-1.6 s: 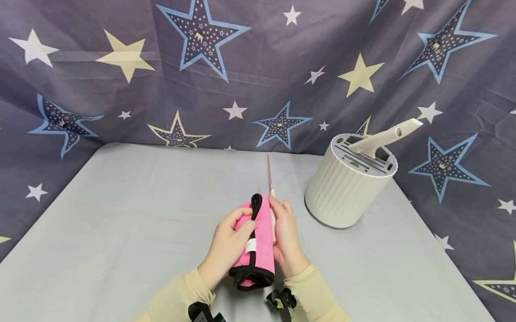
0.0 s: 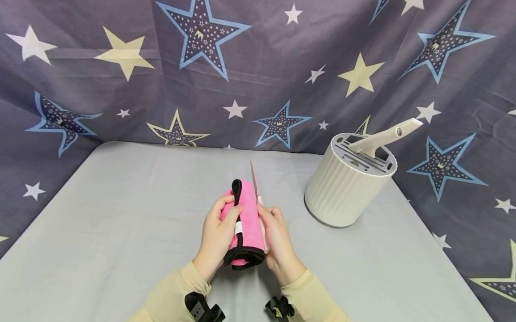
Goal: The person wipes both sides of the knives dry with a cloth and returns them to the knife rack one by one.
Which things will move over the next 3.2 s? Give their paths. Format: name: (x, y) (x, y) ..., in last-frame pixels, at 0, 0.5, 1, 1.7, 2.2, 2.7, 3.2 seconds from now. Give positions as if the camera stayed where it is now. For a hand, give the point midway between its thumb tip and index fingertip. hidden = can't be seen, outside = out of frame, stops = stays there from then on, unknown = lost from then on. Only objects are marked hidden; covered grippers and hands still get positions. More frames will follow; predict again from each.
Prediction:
pink cloth with black trim: (244, 224) (245, 222) (245, 222) (231, 225) (221, 228) (215, 226) (209, 231)
pink-bladed knife with pale handle: (259, 199) (262, 198) (269, 196) (276, 192) (286, 187) (301, 178) (323, 170)
left hand: (235, 201) (234, 200) (230, 202) (215, 210) (208, 210) (204, 208) (198, 213)
right hand: (254, 209) (256, 208) (261, 203) (267, 201) (278, 194) (294, 189) (315, 180)

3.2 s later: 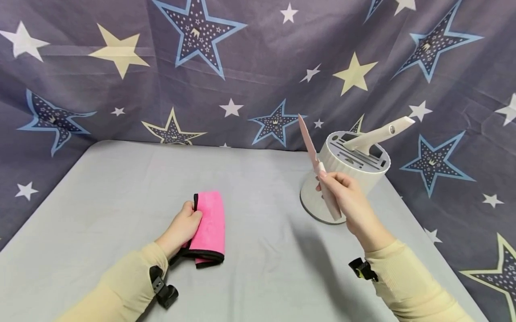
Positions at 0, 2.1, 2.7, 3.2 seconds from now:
pink-bladed knife with pale handle: (319, 167) hidden (408, 154) (401, 141)

